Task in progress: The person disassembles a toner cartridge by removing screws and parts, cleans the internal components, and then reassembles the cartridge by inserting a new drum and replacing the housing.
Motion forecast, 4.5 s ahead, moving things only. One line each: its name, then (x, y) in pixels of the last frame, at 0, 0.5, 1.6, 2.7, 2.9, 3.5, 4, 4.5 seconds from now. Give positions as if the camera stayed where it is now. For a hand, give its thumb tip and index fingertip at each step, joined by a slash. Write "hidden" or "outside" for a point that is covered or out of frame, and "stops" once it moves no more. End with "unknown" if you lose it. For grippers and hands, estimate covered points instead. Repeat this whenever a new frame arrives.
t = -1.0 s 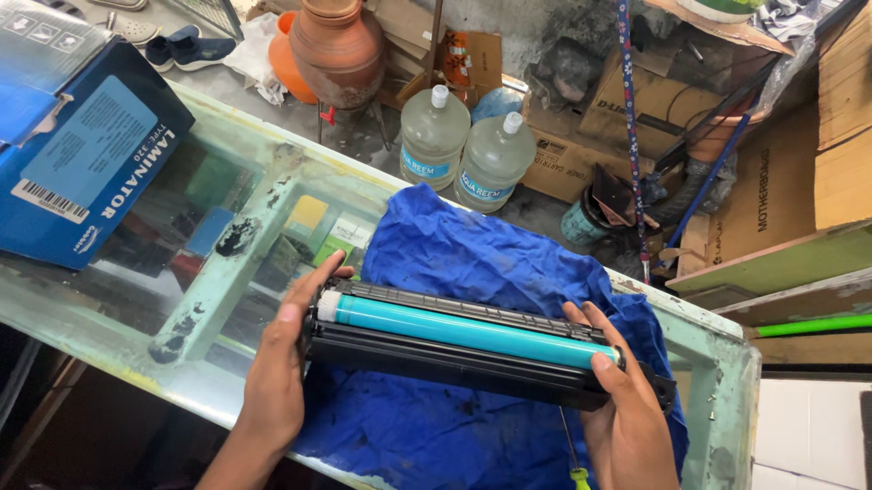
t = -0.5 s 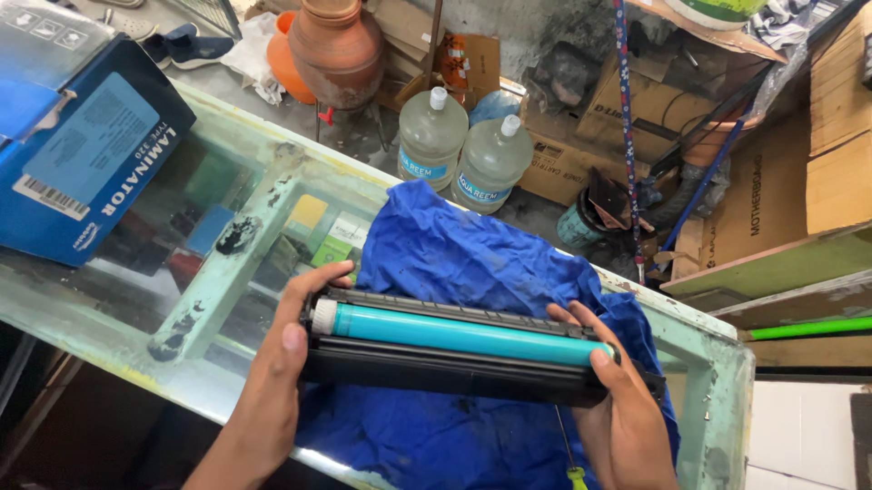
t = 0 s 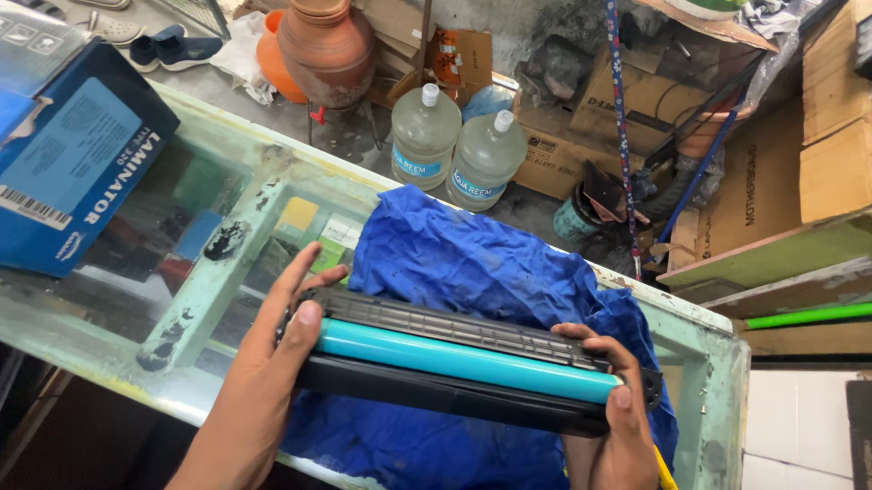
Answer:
black toner cartridge with teal drum: (458, 363) (458, 366) (454, 363) (445, 359) (455, 358) (445, 352) (446, 348) (448, 345)
black plastic cartridge end cap: (646, 389) (644, 385) (640, 378) (654, 381) (620, 384) (612, 375) (615, 368) (617, 360)
left hand: (310, 298)/(325, 250) (321, 317)/(346, 287) (315, 319)/(335, 288) (335, 302)/(354, 300) (353, 320)/(352, 296) (493, 420)/(524, 318) (519, 367)/(524, 322) (518, 405)/(530, 314)
right hand: (627, 382)/(588, 337) (607, 367)/(583, 338) (603, 361)/(575, 324) (638, 409)/(658, 351) (612, 417)/(629, 358) (598, 404)/(617, 351) (611, 393)/(616, 342) (611, 372)/(614, 329)

